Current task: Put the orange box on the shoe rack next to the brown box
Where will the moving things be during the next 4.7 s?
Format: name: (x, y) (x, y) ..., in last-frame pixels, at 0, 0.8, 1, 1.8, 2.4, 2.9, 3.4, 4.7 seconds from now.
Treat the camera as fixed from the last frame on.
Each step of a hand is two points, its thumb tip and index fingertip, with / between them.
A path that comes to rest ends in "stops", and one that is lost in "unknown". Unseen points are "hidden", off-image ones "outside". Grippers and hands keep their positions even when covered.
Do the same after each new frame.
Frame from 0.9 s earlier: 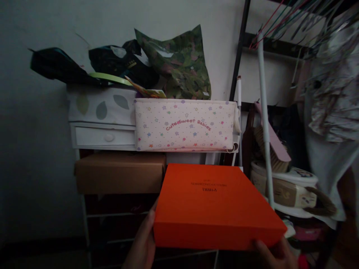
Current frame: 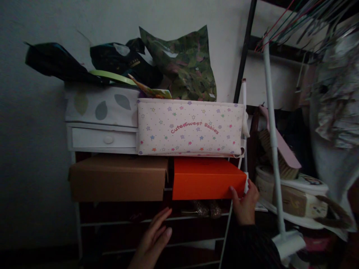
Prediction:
red high-heeled shoe: hidden (163, 210) (163, 210) (164, 206) (168, 200) stops
red high-heeled shoe: (136, 216) (136, 216) (136, 216) (136, 216) (136, 216) (136, 217) (137, 219) (153, 212)
left hand: (168, 226)/(172, 212) (157, 228)/(160, 227) (158, 229)/(158, 223) (166, 226)/(159, 210) (164, 220)/(163, 203) (151, 218)/(151, 211) (133, 219)/(131, 216) (155, 213)/(150, 201)

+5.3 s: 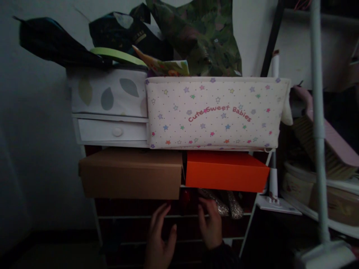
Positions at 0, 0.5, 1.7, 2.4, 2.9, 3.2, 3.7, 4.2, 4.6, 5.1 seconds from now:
glittery high-heeled shoe: (217, 203) (213, 201) (208, 199) (197, 196) stops
glittery high-heeled shoe: (235, 206) (235, 206) (235, 206) (235, 206) (235, 206) (233, 205) (225, 202) (218, 198) (215, 196) (213, 195)
left hand: (173, 224)/(171, 207) (200, 233)/(201, 210) (198, 231)/(193, 206) (200, 228)/(194, 202) (204, 236)/(196, 206) (204, 234)/(200, 209) (213, 239)/(208, 211) (223, 240)/(213, 208) (222, 236)/(210, 204) (219, 234)/(210, 201)
right hand: (202, 207)/(199, 200) (219, 212)/(224, 201) (205, 200)/(217, 190) (198, 201)/(203, 189) (212, 205)/(213, 190) (236, 213)/(237, 195) (220, 201)/(228, 192) (216, 196)/(218, 192) (213, 194)/(216, 189) (212, 193)/(215, 187)

